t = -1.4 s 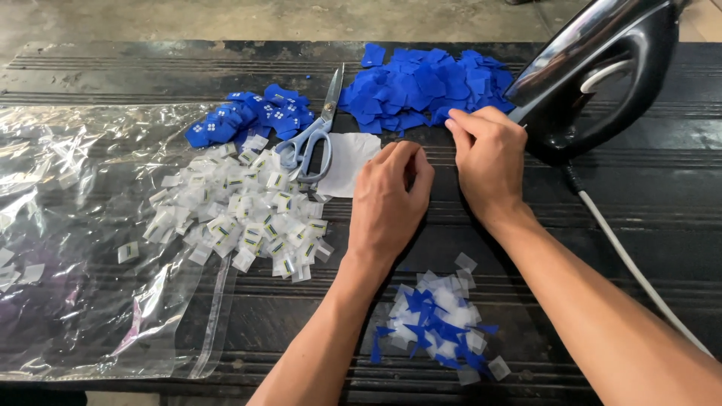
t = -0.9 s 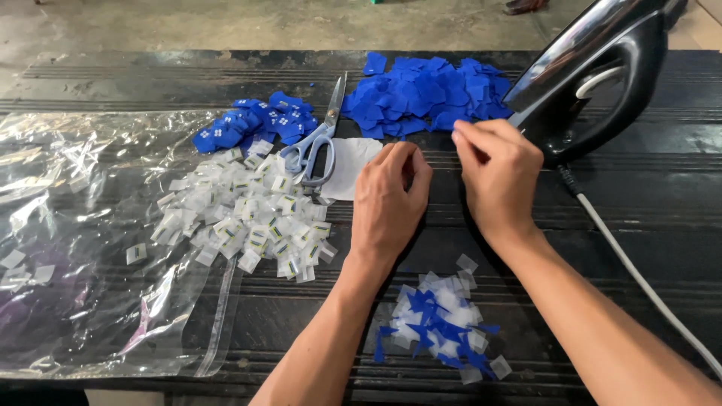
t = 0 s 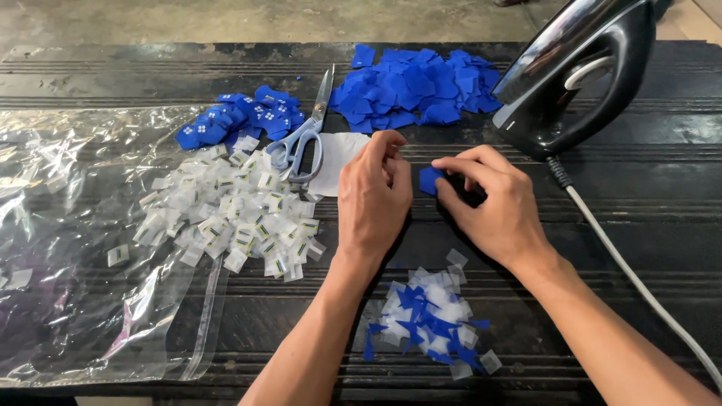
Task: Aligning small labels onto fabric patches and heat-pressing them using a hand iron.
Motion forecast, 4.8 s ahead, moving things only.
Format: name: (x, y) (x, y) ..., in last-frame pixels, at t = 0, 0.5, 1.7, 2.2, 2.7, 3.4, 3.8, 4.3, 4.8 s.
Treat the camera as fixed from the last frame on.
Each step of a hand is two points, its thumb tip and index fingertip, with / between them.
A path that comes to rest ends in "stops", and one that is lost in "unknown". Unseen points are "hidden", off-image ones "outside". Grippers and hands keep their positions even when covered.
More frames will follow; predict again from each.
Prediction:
small translucent printed label: hidden hidden hidden (281, 182) (283, 155) (439, 171) (433, 170) stops
left hand: (391, 159)/(404, 140) (386, 164)/(399, 146) (292, 198)/(290, 184) (265, 183)/(279, 172) (287, 155)/(288, 141) (441, 177)/(442, 160) (434, 181)/(426, 134) (435, 169)/(434, 133) (423, 166)/(418, 128)
right hand: (433, 180)/(436, 164) (459, 171)/(448, 160) (460, 171)/(447, 160) (461, 171)/(447, 163) (461, 169)/(449, 163) (445, 164)/(442, 154) (436, 172)/(438, 144) (440, 168)/(442, 139) (428, 173)/(442, 160)

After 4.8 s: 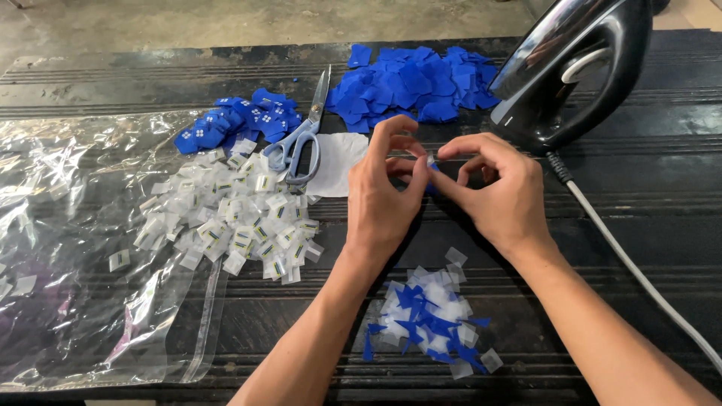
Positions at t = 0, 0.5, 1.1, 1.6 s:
left hand: (420, 163)/(414, 124) (425, 168)/(421, 125) (424, 185)/(423, 185) (434, 190)/(422, 186)
right hand: (426, 169)/(439, 156) (430, 171)/(438, 161) (439, 171)/(447, 156) (442, 176)/(433, 160)

